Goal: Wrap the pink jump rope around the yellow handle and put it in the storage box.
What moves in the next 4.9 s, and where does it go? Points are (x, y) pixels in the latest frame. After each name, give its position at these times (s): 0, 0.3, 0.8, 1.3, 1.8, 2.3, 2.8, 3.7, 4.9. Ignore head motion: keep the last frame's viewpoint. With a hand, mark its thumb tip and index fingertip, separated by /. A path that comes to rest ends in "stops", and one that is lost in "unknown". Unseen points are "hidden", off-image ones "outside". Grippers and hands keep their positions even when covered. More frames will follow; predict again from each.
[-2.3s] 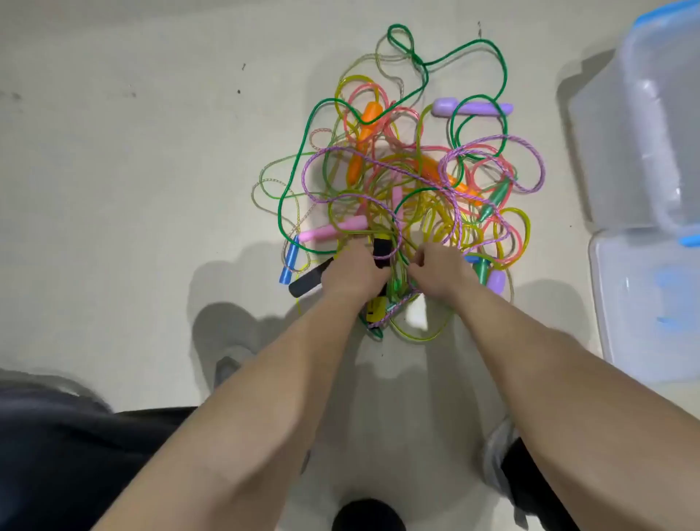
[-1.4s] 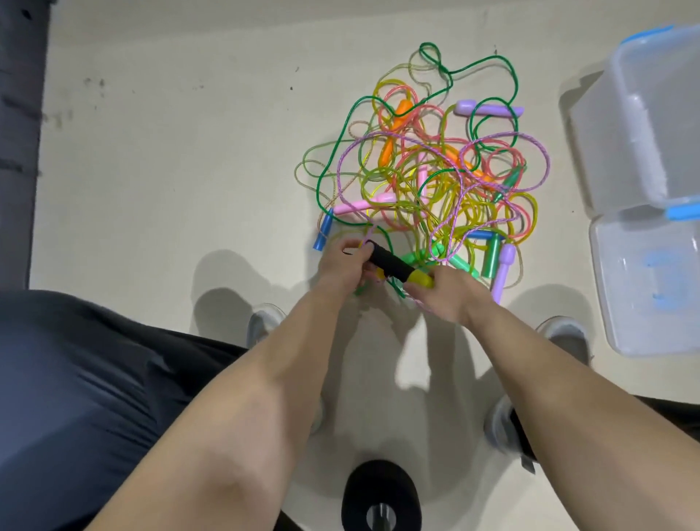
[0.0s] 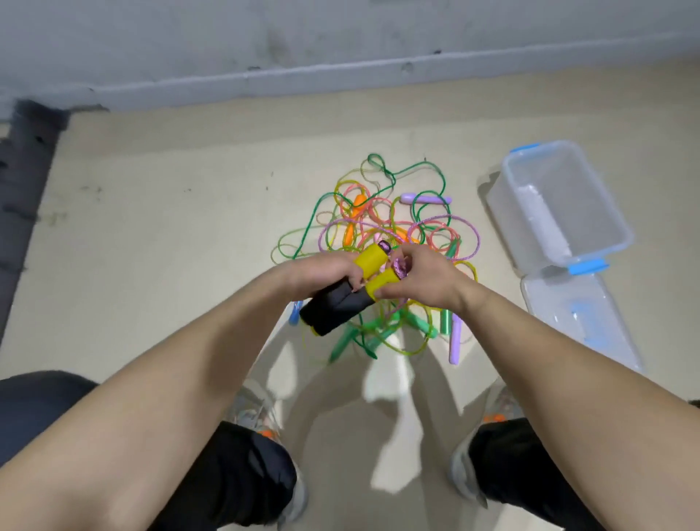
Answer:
pink jump rope with yellow and black handles: (355, 287) (348, 251) (346, 269) (311, 256) (357, 265) (379, 288) (388, 314) (344, 271) (349, 250)
left hand: (360, 290)/(364, 284) (375, 262)/(381, 259) (371, 288)/(377, 287) (319, 278)/(328, 284) (349, 294)/(359, 264) (401, 246)/(413, 253) (414, 260)/(429, 276) (330, 193)/(347, 185) (350, 208)/(338, 176)
right hand: (375, 294)/(392, 272) (367, 257)/(392, 211) (446, 271)/(404, 198) (422, 223)/(434, 233) (382, 206)/(395, 236) (396, 217)/(405, 216) (427, 186)/(440, 185) (389, 235)/(384, 239) (381, 267)/(361, 268)

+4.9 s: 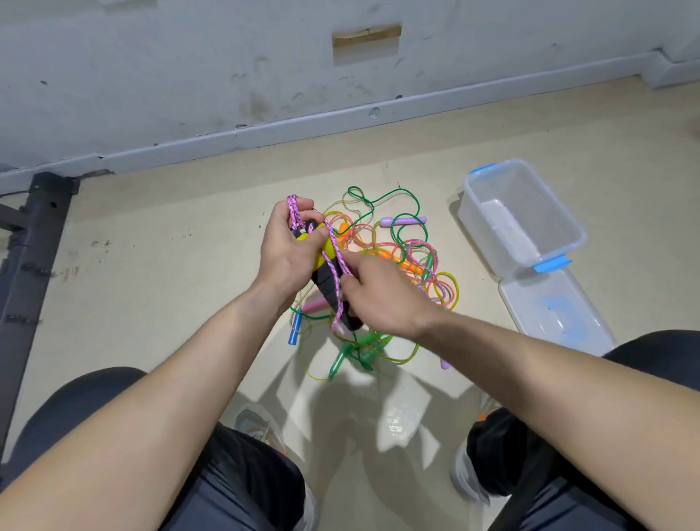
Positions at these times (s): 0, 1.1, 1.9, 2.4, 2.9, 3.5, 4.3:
pink jump rope with yellow and black handles: (326, 265) (330, 254) (333, 228) (339, 289) (329, 296) (345, 325) (346, 324)
left hand: (324, 231)/(311, 207) (307, 219)/(296, 197) (315, 208)/(305, 193) (339, 277)/(357, 238) (329, 286)/(355, 249) (348, 320)/(384, 288) (354, 308)/(381, 283)
right hand: (352, 276)/(336, 279) (320, 312)/(313, 253) (334, 299)/(333, 315) (375, 274)/(378, 282) (386, 278)/(384, 284) (390, 271)/(373, 267) (378, 258)/(377, 261)

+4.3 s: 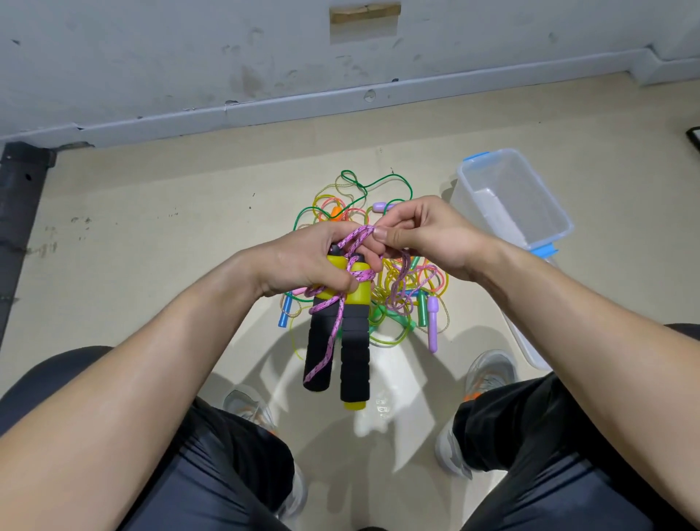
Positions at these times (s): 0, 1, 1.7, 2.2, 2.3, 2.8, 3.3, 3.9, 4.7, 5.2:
pink jump rope with yellow and black handles: (343, 302) (345, 290) (351, 286) (355, 278) (355, 279) (352, 283) (352, 280) (348, 283) (333, 271) (306, 251)
left hand: (352, 286)/(379, 261) (360, 279)/(373, 245) (364, 273)/(376, 251) (363, 263)/(377, 237) (364, 265)/(376, 239) (364, 268)/(368, 251) (359, 268)/(364, 246) (360, 273)/(358, 241) (336, 256)/(331, 232) (300, 229)/(287, 211)
right hand: (376, 237)/(376, 240) (382, 224)/(381, 229) (383, 229)/(386, 237) (387, 222)/(375, 215) (383, 220)/(388, 211) (389, 241)/(365, 237) (398, 239)/(378, 236) (379, 279)/(384, 270) (359, 236)/(390, 243) (364, 263)/(388, 257)

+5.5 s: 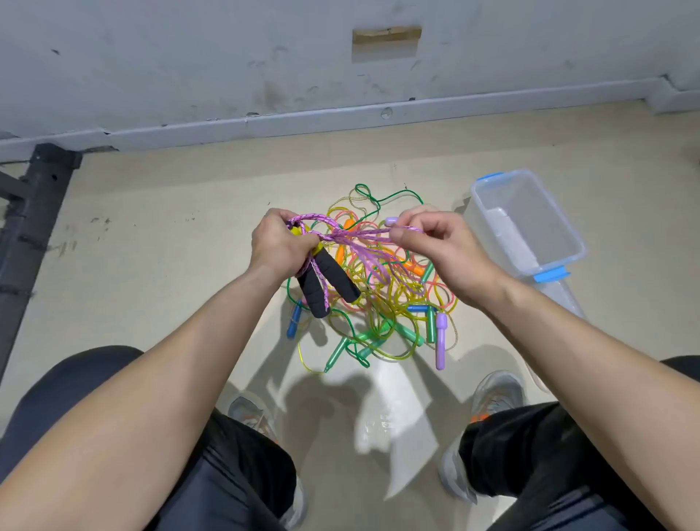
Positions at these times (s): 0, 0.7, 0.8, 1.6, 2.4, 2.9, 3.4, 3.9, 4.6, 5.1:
pink jump rope with yellow and black handles: (322, 258) (338, 260) (339, 262) (308, 268) (299, 266) (291, 264) (286, 266) (313, 254) (333, 268) (308, 268)
left hand: (312, 234)/(297, 220) (332, 239)/(329, 219) (336, 243)/(335, 220) (305, 246)/(293, 230) (291, 241)/(275, 228) (280, 242)/(264, 227) (276, 243)/(258, 229) (307, 237)/(299, 215) (336, 252)/(333, 226) (307, 244)/(296, 226)
right hand: (388, 231)/(409, 250) (391, 255)/(394, 240) (382, 254)/(390, 231) (398, 244)/(394, 249) (405, 246)/(403, 250) (421, 279)/(427, 285) (429, 290)/(444, 295) (421, 326)/(439, 317) (370, 254)/(385, 269) (409, 233)/(408, 266)

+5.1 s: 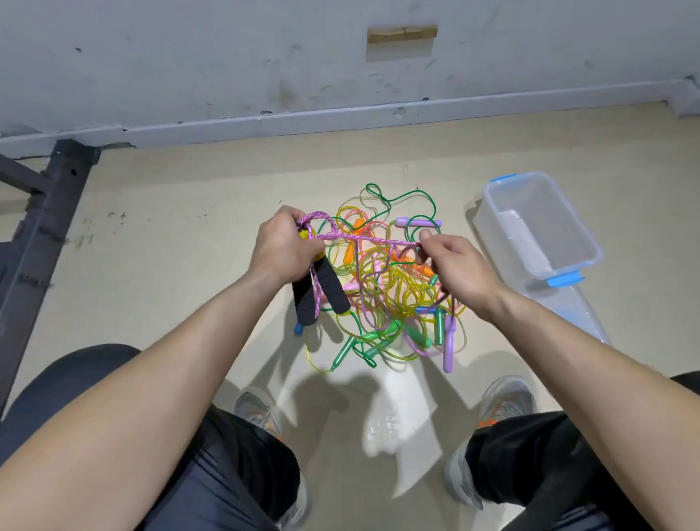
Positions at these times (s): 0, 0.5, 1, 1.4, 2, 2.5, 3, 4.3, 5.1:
pink jump rope with yellow and black handles: (317, 265) (342, 258) (348, 263) (348, 263) (357, 249) (354, 256) (350, 268) (359, 260) (363, 219)
left hand: (317, 241)/(306, 223) (340, 239)/(337, 214) (350, 242)/(352, 217) (355, 242)/(356, 218) (351, 223)/(353, 210) (345, 221)/(343, 217) (350, 235)/(346, 235) (362, 230)/(361, 225) (342, 193)/(351, 200)
right hand: (420, 232)/(418, 266) (424, 286)/(428, 256) (395, 225)/(391, 249) (404, 227)/(396, 243) (396, 244)/(372, 241) (405, 235)/(390, 243) (429, 208)/(418, 218) (450, 192)/(467, 206) (385, 262)/(384, 271)

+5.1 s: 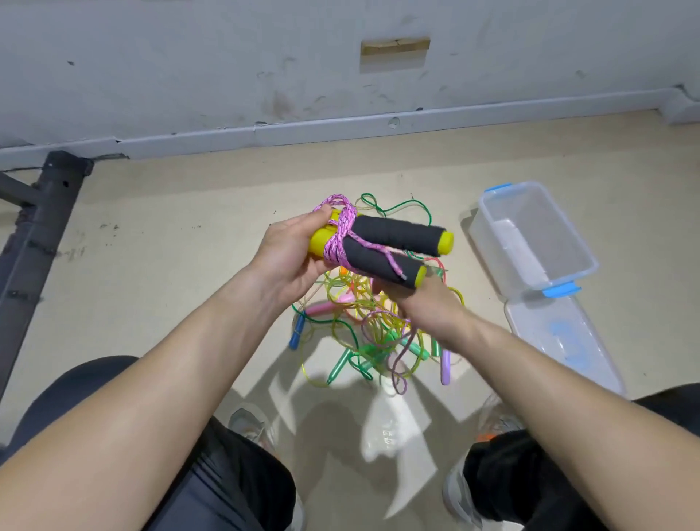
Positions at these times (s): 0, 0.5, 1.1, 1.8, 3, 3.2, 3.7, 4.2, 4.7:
pink jump rope with yellow and black handles: (355, 238) (355, 280) (353, 245) (358, 248) (356, 238) (353, 239) (353, 243) (348, 266) (360, 244)
left hand: (334, 211)/(343, 218) (357, 246)/(359, 241) (328, 208)/(326, 212) (335, 213)/(347, 217) (322, 209)/(327, 213) (321, 209)/(328, 212) (323, 212)/(333, 217) (342, 223)/(342, 216) (322, 208)/(327, 212)
right hand: (379, 281)/(377, 290) (387, 270)/(391, 280) (353, 288)/(351, 268) (387, 282)/(380, 276) (371, 279)/(343, 288) (361, 279)/(351, 298) (365, 296)/(361, 310) (395, 269)/(398, 296) (376, 280)/(356, 309)

